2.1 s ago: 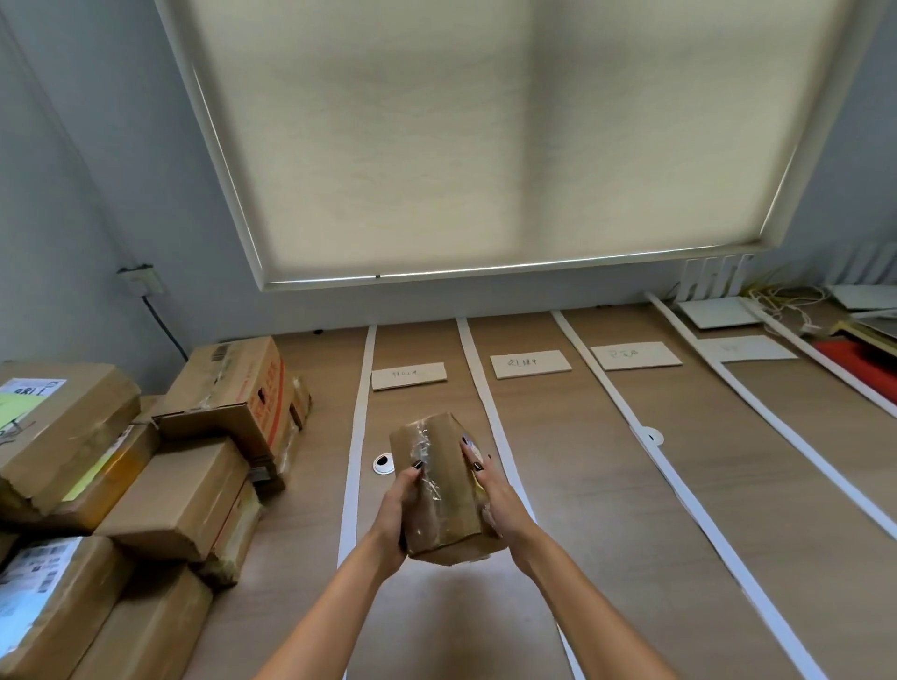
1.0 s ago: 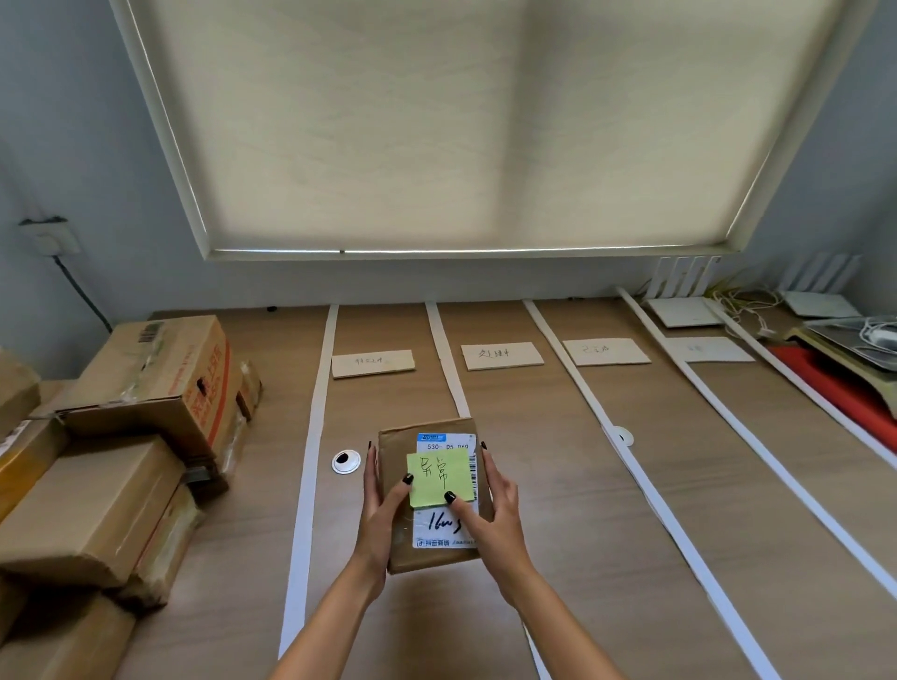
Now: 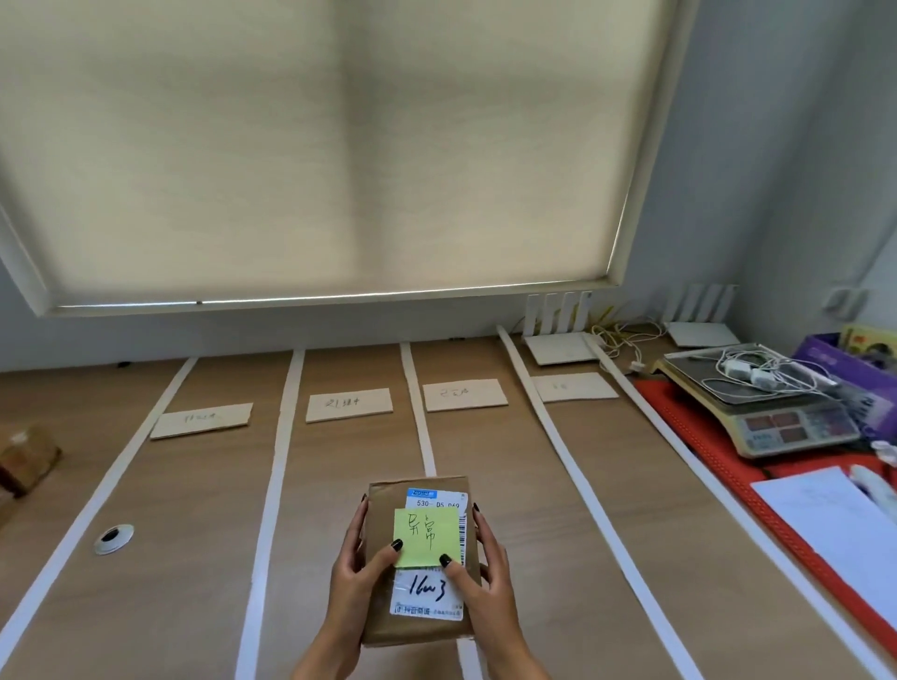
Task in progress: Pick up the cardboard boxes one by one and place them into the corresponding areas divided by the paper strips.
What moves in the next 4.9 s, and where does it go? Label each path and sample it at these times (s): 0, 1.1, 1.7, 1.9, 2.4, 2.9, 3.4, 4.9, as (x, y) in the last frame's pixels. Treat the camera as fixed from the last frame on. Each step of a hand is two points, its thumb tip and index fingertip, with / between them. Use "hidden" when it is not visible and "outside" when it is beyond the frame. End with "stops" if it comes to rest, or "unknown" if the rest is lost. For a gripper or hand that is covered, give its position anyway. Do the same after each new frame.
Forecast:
small cardboard box with green note and blue-white label marked 16m3: (419, 559) (630, 425) (591, 412) stops
left hand: (399, 551)/(370, 503) (626, 419)/(599, 397) (584, 404)/(565, 389) (582, 401)/(562, 387) (587, 383)/(564, 367) (540, 434)/(515, 400) (313, 668)/(285, 601) outside
right hand: (444, 563)/(470, 514) (650, 424)/(655, 400) (609, 404)/(613, 390) (605, 402)/(610, 390) (618, 380)/(624, 360) (577, 426)/(588, 392) (377, 636)/(398, 568) outside

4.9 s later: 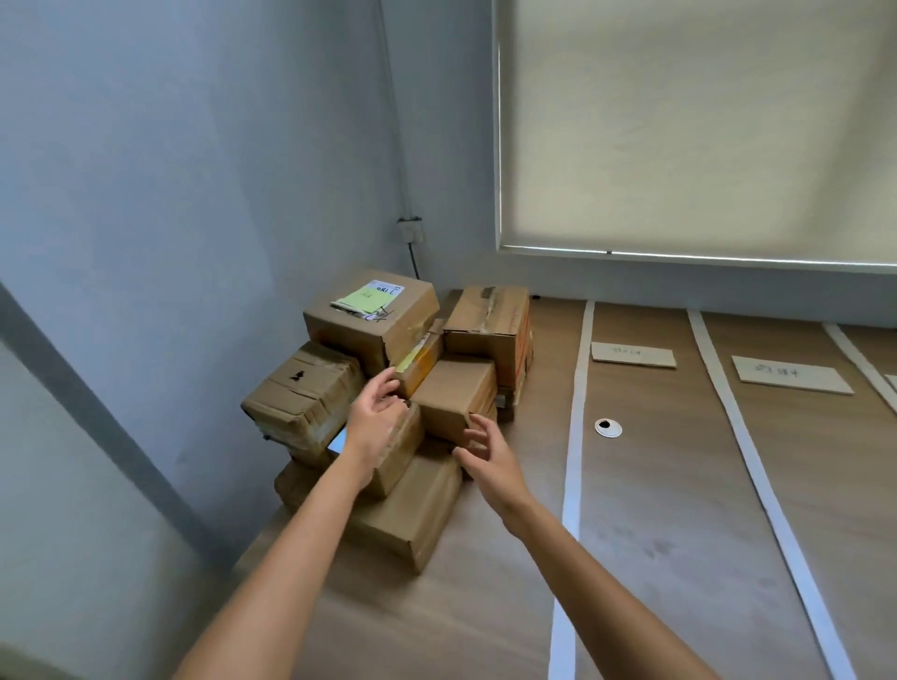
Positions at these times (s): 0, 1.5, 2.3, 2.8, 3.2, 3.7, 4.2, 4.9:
worn cardboard box with green note and red-white label: (301, 397) (340, 401) (740, 543) outside outside outside outside outside
left hand: (402, 401)/(395, 368) (293, 399)/(304, 380) (628, 491)/(679, 525) (808, 519)/(866, 554) outside outside outside outside
right hand: (451, 446)/(468, 412) (363, 415)/(399, 394) (893, 599)/(815, 571) outside outside outside outside outside

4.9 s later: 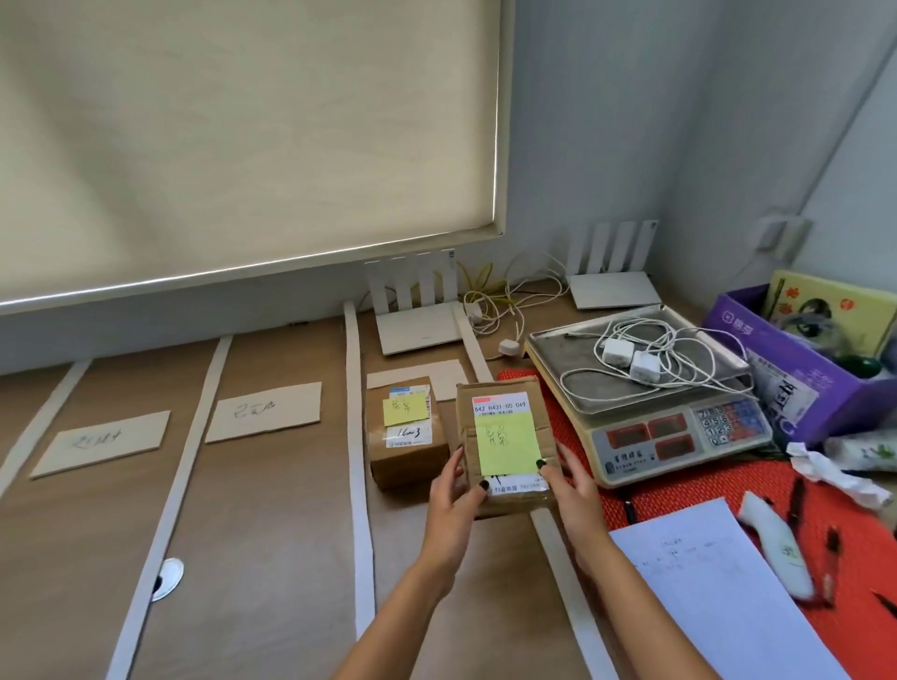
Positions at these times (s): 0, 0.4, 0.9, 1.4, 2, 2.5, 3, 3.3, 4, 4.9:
worn cardboard box with green note and red-white label: (506, 444) (486, 416) (470, 420) stops
left hand: (483, 484)/(462, 447) (469, 435)/(451, 409) (460, 440)/(447, 414) (424, 449)/(412, 414) (225, 555)/(184, 491) outside outside unknown
right hand: (538, 467)/(546, 438) (512, 422)/(516, 404) (496, 425)/(500, 407) (480, 442)/(492, 406) (268, 568)/(311, 493) outside outside unknown

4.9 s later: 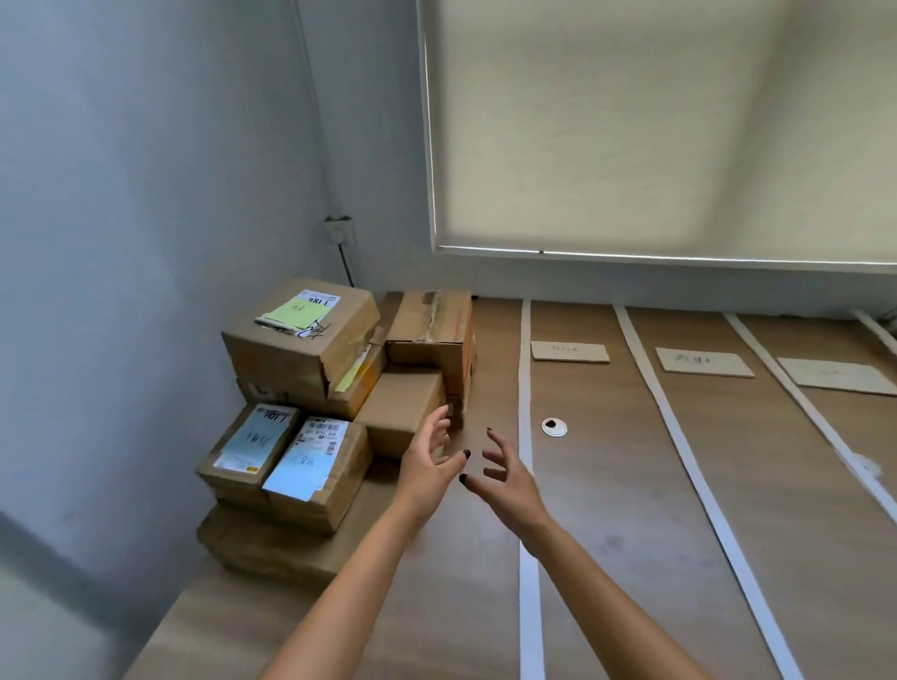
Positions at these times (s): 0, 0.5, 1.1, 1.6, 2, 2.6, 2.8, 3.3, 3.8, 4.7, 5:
cardboard box with blue note and white barcode label: (317, 471) (317, 471) (327, 482) (400, 438) (664, 399) (864, 394) (872, 403) outside (876, 408) (833, 396) (836, 396)
left hand: (464, 451)/(446, 403) (294, 476)/(290, 437) (302, 487)/(277, 450) (397, 455)/(359, 416) (694, 420)/(654, 368) outside/(845, 369) outside/(852, 374) outside outside/(864, 382) (849, 389)/(817, 371) (877, 375)/(843, 351)
right hand: (459, 474)/(486, 428) (316, 494)/(354, 454) (311, 504)/(343, 463) (397, 467)/(432, 417) (694, 432)/(735, 384) outside outside outside outside (873, 394)/(896, 383) outside

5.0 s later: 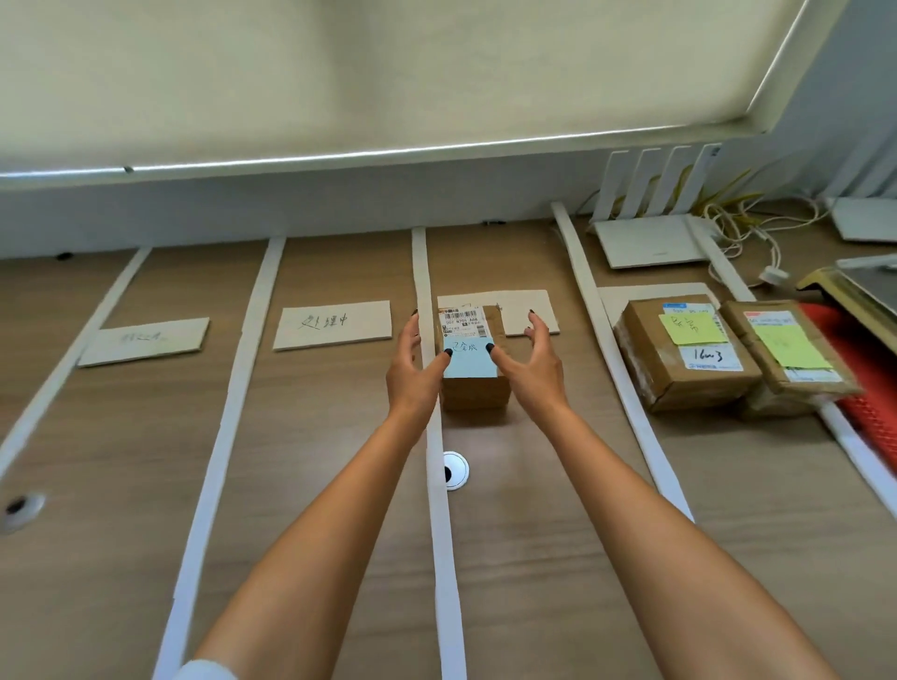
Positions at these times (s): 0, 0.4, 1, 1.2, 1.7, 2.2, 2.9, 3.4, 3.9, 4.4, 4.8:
left hand: (447, 350)/(415, 314) (338, 369)/(280, 284) unknown
right hand: (489, 347)/(530, 313) (376, 376)/(448, 296) unknown

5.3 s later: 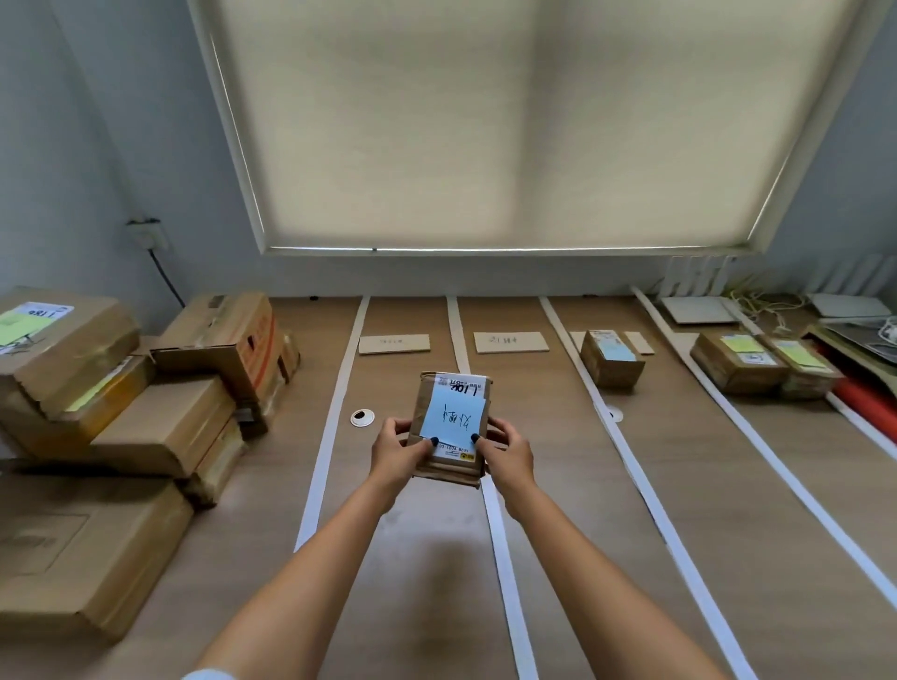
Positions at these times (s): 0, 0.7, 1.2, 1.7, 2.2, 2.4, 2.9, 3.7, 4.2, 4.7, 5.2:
small cardboard box with blue note and black marker digits: (451, 426) (517, 419) (491, 401) (489, 388) (507, 371) (502, 369) (494, 353) stops
left hand: (432, 440)/(414, 426) (505, 435)/(483, 420) (478, 413)/(459, 402) (481, 397)/(459, 373) (503, 383)/(486, 361) (497, 379)/(480, 359) (489, 363)/(474, 347) (496, 335)/(474, 318) (435, 372)/(423, 346) (256, 410)/(253, 376) (68, 372)/(63, 338)
right hand: (477, 441)/(485, 419) (544, 432)/(547, 412) (515, 408)/(516, 393) (512, 394)/(514, 378) (515, 382)/(527, 362) (511, 378)/(520, 359) (505, 363)/(514, 346) (512, 347)/(529, 324) (436, 380)/(465, 343) (255, 428)/(295, 382) (94, 397)/(134, 350)

